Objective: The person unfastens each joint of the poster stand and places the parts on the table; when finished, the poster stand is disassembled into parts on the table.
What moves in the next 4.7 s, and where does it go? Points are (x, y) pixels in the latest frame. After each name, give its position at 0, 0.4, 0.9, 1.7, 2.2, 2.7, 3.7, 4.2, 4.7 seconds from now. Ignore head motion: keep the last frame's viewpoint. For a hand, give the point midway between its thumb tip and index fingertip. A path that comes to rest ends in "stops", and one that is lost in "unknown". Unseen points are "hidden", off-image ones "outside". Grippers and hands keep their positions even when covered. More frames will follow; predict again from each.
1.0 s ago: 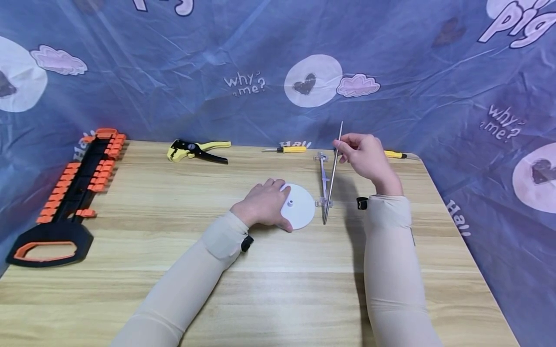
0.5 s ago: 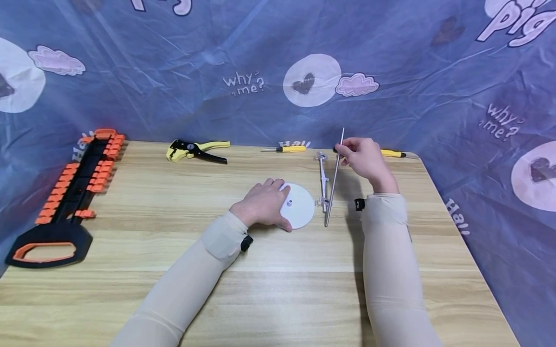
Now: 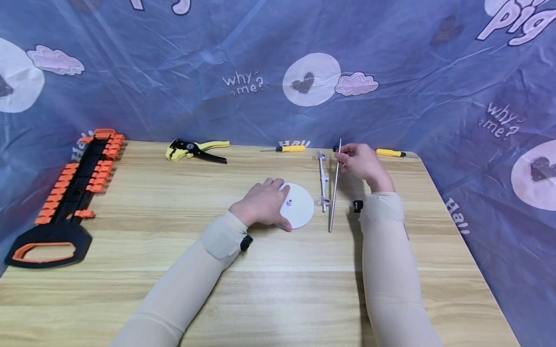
thin silver metal rod: (335, 186) (336, 189) (336, 190) (336, 191) (336, 193) (337, 197) stops
right hand: (343, 154) (341, 155) (340, 157) (339, 159) (339, 161) (340, 164) (339, 170) stops

